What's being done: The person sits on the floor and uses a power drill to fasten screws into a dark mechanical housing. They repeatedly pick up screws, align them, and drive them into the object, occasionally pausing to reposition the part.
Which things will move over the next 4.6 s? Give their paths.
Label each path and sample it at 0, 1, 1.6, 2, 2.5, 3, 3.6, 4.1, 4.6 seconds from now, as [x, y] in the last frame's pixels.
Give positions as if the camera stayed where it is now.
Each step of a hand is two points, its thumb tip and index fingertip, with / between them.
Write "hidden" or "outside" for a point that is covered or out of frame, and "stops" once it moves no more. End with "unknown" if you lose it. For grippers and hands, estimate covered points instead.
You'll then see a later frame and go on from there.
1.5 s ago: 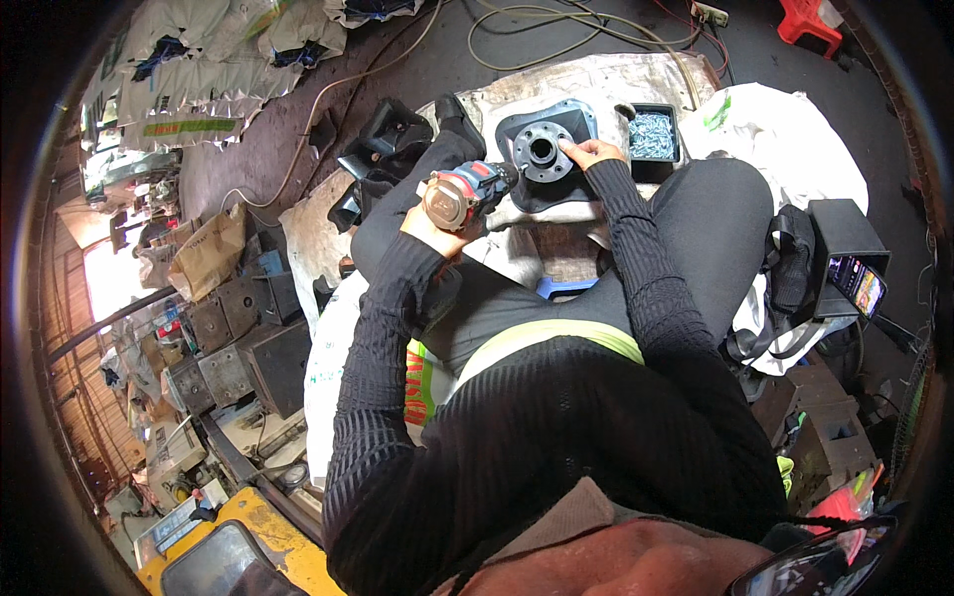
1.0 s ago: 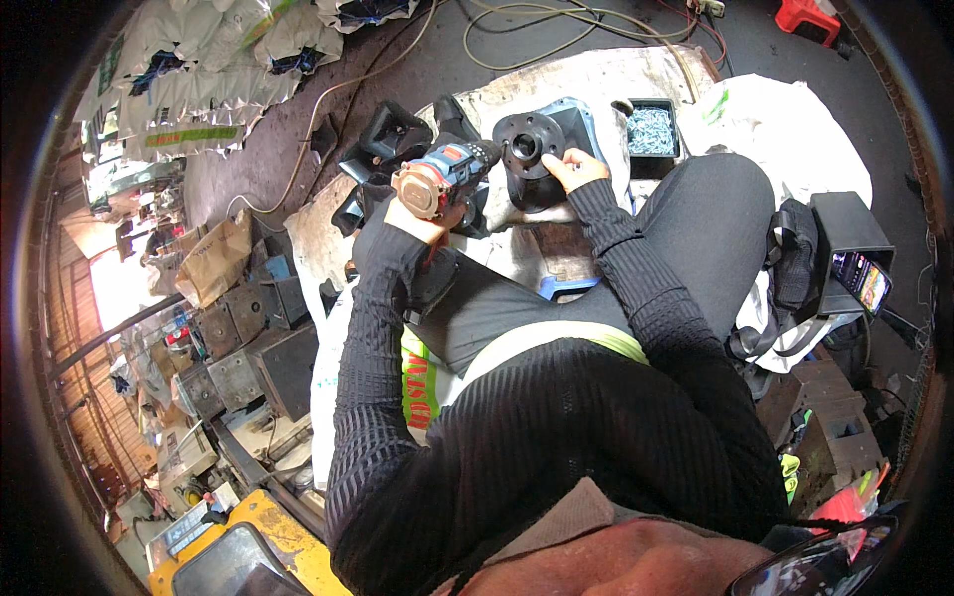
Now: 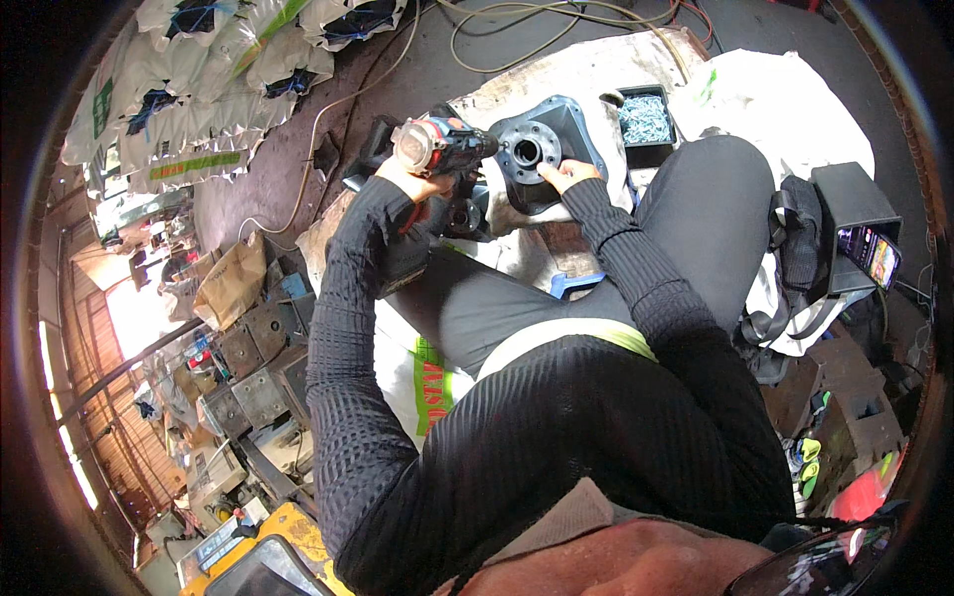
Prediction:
blue and orange cordless drill: [440, 149] [455, 142] [470, 240] [450, 228] [470, 236] [511, 256] [473, 191] [489, 168] [486, 192]
handful of silver screws: hidden hidden [592, 182] [578, 189] [567, 194] [565, 200] hidden hidden hidden
left hand: [453, 189]/[462, 150] [470, 182]/[467, 142] [497, 278]/[492, 245] [482, 266]/[480, 232] [492, 273]/[487, 238] [514, 280]/[500, 229] [480, 208]/[484, 190] [485, 209]/[482, 186] [476, 226]/[477, 198]
right hand: [540, 168]/[559, 181] [547, 164]/[566, 177] [587, 153]/[563, 159] [565, 163]/[541, 165] [561, 168]/[541, 168] [554, 175]/[528, 175] [565, 174]/[561, 176] [542, 176]/[552, 190] [542, 179]/[551, 188]

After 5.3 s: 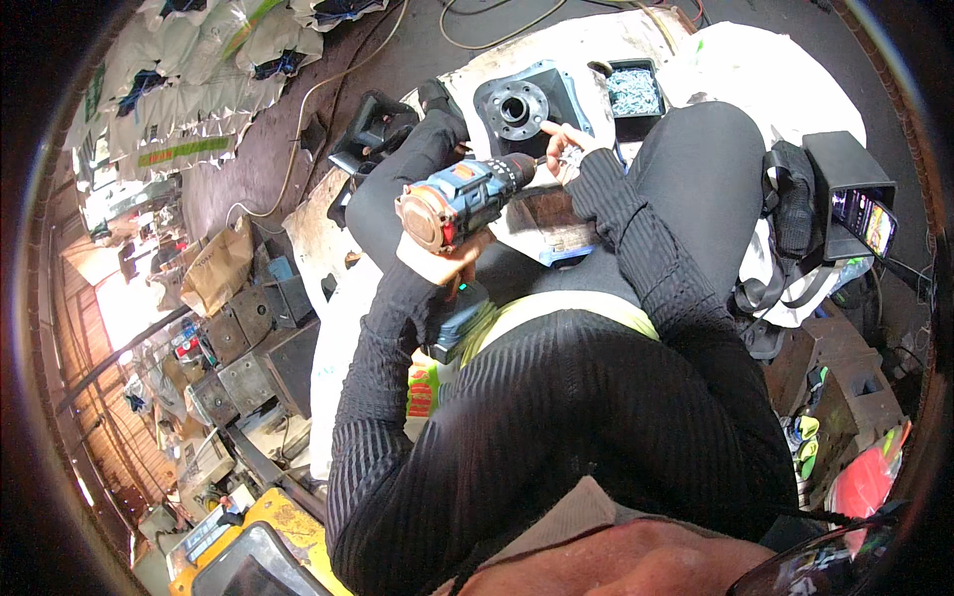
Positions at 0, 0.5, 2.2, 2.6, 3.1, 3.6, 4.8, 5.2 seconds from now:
blue and orange cordless drill: [456, 203] [458, 214] [438, 201] [429, 167] [433, 157] [443, 164] [475, 218] [443, 194]
handful of silver screws: [571, 156] [558, 157] hidden hidden hidden hidden [563, 154] [551, 156]
left hand: [472, 244]/[474, 216] [482, 243]/[477, 206] [455, 221]/[444, 188] [448, 198]/[435, 188] [446, 186]/[441, 164] [437, 196]/[447, 172] [499, 259]/[494, 225] [466, 232]/[468, 207]
right hand: [565, 127]/[545, 129] [546, 126]/[536, 127] [533, 146]/[525, 152] [563, 116]/[556, 117] [539, 117]/[543, 125] [539, 125]/[543, 132] [566, 113]/[542, 118] [538, 130]/[520, 132]

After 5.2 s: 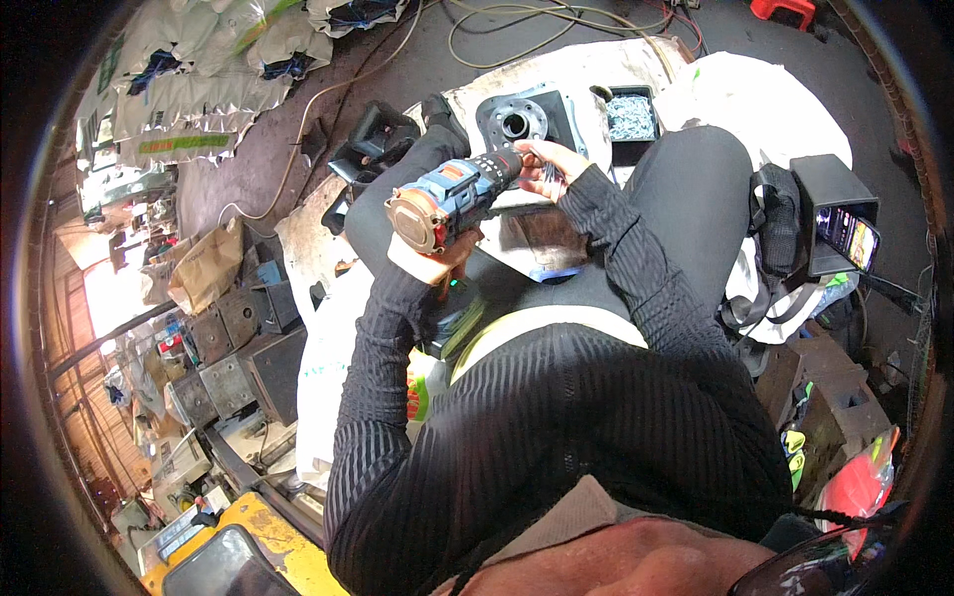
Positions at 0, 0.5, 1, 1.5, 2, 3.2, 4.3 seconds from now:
blue and orange cordless drill: [446, 201] [458, 211] [469, 222] [441, 181] [448, 129] [463, 129] [473, 280]
black horn housing with round flange: [520, 121] [520, 121] [520, 121] [520, 121] [528, 131] [523, 133] [368, 199]
white sack with green and red print: [343, 375] [343, 375] [343, 375] [343, 375] [343, 375] [343, 375] [353, 401]
left hand: [465, 239]/[469, 215] [479, 243]/[474, 218] [478, 242]/[472, 199] [459, 216]/[461, 182] [459, 156]/[472, 114] [478, 162]/[462, 136] [368, 448]/[368, 444]
right hand: [539, 147]/[522, 148] [538, 147]/[529, 151] [539, 150]/[519, 154] [543, 137]/[531, 144] [541, 134]/[543, 140] [530, 140]/[535, 144] [349, 187]/[360, 192]

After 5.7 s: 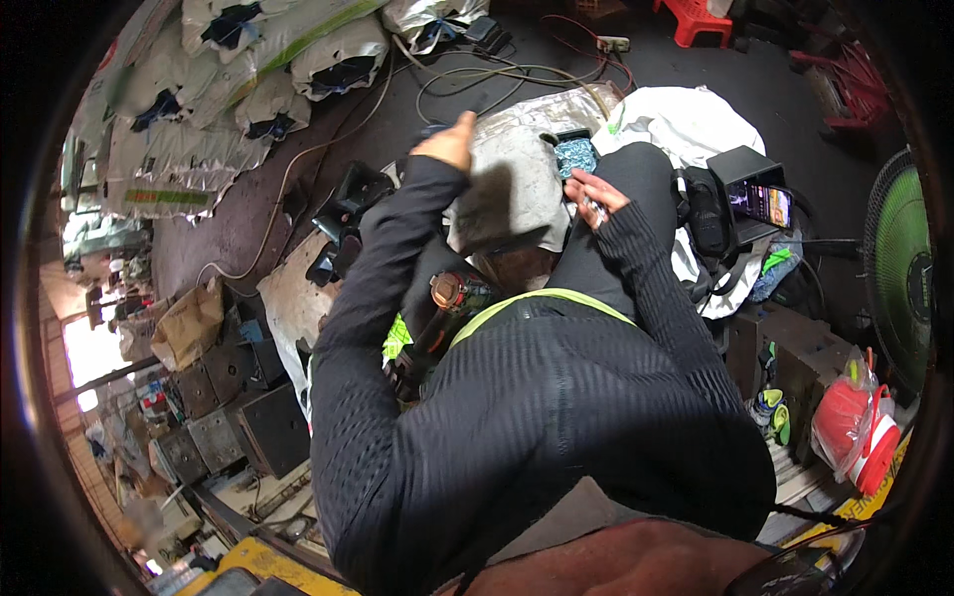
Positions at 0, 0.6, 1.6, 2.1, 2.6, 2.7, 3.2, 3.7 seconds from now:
blue and orange cordless drill: [447, 305] [447, 305] [447, 305] [447, 305] [447, 305] [447, 305] [447, 305] [461, 290]
black horn housing: [431, 139] [502, 180] [493, 178] stops
round flange with holes: hidden hidden [729, 361] [483, 178] stops
handful of silver screws: [596, 209] hidden hidden hidden hidden hidden hidden [550, 193]
left hand: [457, 148]/[463, 120] [469, 202]/[473, 186] [479, 217]/[483, 206] [472, 181]/[477, 186] [486, 189]/[475, 178] [482, 187]/[472, 174] [410, 283]/[413, 261] [463, 309]/[445, 290]
right hand: [587, 188]/[576, 173] [723, 285]/[707, 275] [735, 356]/[749, 360] [517, 190]/[516, 172] [512, 175]/[522, 176] [507, 177]/[517, 179] [530, 180]/[534, 177] [540, 173]/[527, 162]

